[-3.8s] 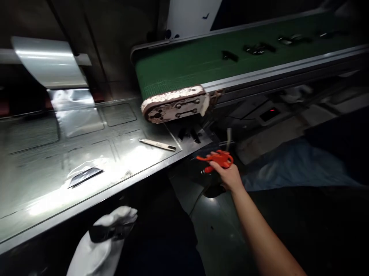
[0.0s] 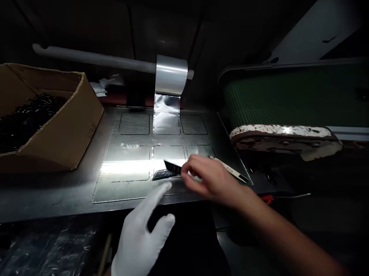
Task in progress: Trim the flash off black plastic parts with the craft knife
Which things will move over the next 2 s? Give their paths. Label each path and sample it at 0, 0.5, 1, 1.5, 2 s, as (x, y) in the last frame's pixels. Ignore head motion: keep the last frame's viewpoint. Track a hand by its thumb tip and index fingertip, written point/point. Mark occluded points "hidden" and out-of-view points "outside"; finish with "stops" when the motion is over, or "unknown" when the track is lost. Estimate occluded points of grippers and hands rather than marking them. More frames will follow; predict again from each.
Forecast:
black plastic part: (175, 168) (167, 157) stops
cream craft knife: (231, 170) (228, 168) (225, 166) (174, 160) (211, 162)
left hand: (172, 211)/(170, 185) (173, 192)/(180, 178) (149, 182)/(149, 168) (154, 165)/(158, 157) (155, 167)/(157, 161)
right hand: (183, 176)/(183, 178) (177, 157)/(178, 159) (231, 169)/(229, 168) (178, 162)/(174, 159) (218, 163)/(212, 159)

